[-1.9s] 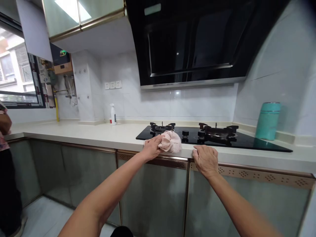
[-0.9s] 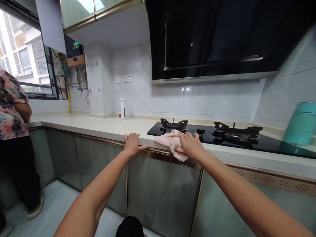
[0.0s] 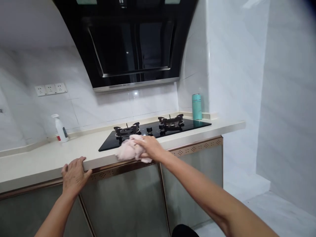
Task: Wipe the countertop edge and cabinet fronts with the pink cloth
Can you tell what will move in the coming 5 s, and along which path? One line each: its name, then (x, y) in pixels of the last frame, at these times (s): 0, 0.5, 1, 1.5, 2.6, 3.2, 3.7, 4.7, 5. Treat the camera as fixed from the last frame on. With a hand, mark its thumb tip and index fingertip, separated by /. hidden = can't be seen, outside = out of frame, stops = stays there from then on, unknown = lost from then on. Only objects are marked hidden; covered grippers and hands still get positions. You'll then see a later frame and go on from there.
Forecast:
pink cloth: (133, 149) (166, 140) (128, 150) (192, 129) (203, 127) (130, 147) (136, 150) (81, 171) (139, 152)
left hand: (88, 168)/(85, 158) (90, 169)/(85, 160) (89, 167)/(86, 157) (91, 166)/(87, 157) (94, 164)/(88, 157) (92, 168)/(85, 159) (149, 156)/(144, 140) (98, 170)/(91, 154) (154, 159)/(151, 142)
right hand: (138, 159)/(134, 142) (169, 148)/(164, 136) (135, 160)/(132, 145) (189, 129)/(187, 126) (206, 132)/(205, 126) (126, 156)/(126, 149) (147, 140)/(146, 141) (151, 145)/(150, 142) (153, 145)/(152, 143)

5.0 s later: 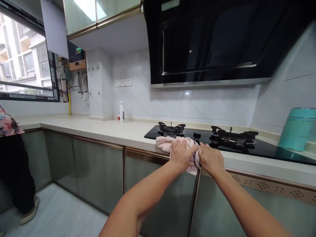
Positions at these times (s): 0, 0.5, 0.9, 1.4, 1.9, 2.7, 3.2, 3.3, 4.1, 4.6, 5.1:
pink cloth: (179, 149) (143, 145) (132, 143) (186, 150) (134, 142) (184, 156) (183, 153) (178, 153) (262, 165) (209, 158) (240, 150)
left hand: (193, 163)/(195, 145) (143, 151)/(146, 133) (133, 148)/(134, 135) (186, 160)/(190, 145) (131, 148)/(135, 133) (182, 162)/(184, 140) (168, 151)/(168, 142) (167, 150)/(168, 142) (169, 150)/(164, 142) stops
right hand: (197, 149)/(196, 147) (197, 148)/(197, 148) (196, 146)/(196, 149) (200, 148)/(197, 145) (195, 147)/(193, 148) (195, 146)/(195, 144) (204, 143)/(203, 134) (183, 146)/(182, 139) (254, 146)/(254, 148) (206, 142)/(208, 142) (229, 139)/(234, 141)

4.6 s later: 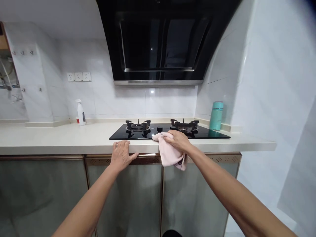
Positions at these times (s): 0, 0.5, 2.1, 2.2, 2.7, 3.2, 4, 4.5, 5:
pink cloth: (170, 150) (189, 138) (120, 142) (117, 143) (122, 152) (134, 150) (163, 151) (129, 149) (185, 148)
left hand: (137, 152)/(131, 143) (138, 151)/(132, 143) (135, 157)/(131, 150) (134, 162)/(129, 155) (107, 143)/(109, 136) (128, 149)/(125, 140) (162, 148)/(160, 143) (124, 148)/(122, 141) (131, 147)/(128, 143)
right hand: (166, 136)/(168, 136) (182, 131)/(186, 132) (114, 141)/(112, 139) (112, 144)/(109, 142) (109, 146)/(109, 142) (127, 147)/(125, 142) (160, 150)/(161, 141) (124, 151)/(125, 141) (183, 148)/(186, 141)

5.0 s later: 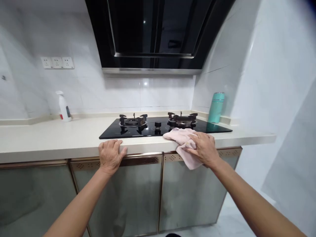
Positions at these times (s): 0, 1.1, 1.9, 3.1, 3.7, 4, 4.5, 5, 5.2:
pink cloth: (186, 145) (188, 146) (158, 150) (147, 147) (83, 156) (102, 153) (128, 147) (86, 152) (124, 147)
left hand: (125, 146)/(121, 142) (124, 143)/(121, 141) (121, 146)/(121, 142) (163, 153)/(155, 133) (89, 156)/(84, 140) (111, 157)/(105, 139) (129, 159)/(129, 143) (91, 157)/(87, 140) (128, 156)/(126, 138)
right hand: (183, 145)/(186, 137) (183, 147)/(190, 139) (155, 145)/(158, 141) (163, 127)/(161, 130) (171, 141)/(168, 135) (169, 139)/(167, 135) (171, 139)/(168, 135) (170, 137)/(168, 135) (169, 137)/(167, 135)

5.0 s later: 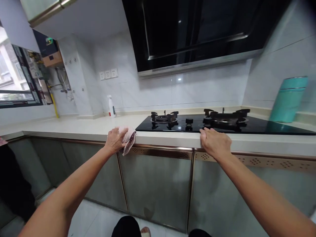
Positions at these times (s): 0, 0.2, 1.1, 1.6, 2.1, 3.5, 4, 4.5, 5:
pink cloth: (126, 138) (154, 137) (181, 146) (176, 140) (282, 149) hidden (169, 145) (179, 143) (154, 141)
left hand: (130, 142)/(128, 129) (158, 146)/(156, 130) (179, 149)/(178, 132) (160, 138)/(154, 134) (165, 139)/(156, 134) (169, 140)/(158, 137) (164, 142)/(156, 134) (186, 146)/(182, 127) (155, 144)/(153, 132)
right hand: (203, 133)/(201, 131) (202, 132)/(200, 131) (171, 135)/(169, 127) (171, 141)/(173, 132) (275, 145)/(278, 134) unknown

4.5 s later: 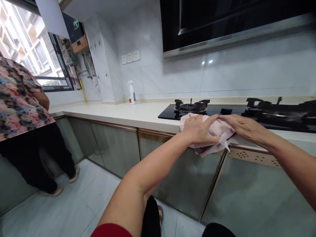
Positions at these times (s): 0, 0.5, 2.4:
pink cloth: (210, 134) (178, 129) (221, 138)
left hand: (219, 139)/(217, 116) (179, 133)/(177, 120) (226, 142)/(224, 123)
right hand: (226, 117)/(216, 120) (232, 131)/(229, 130) (249, 114)/(241, 107)

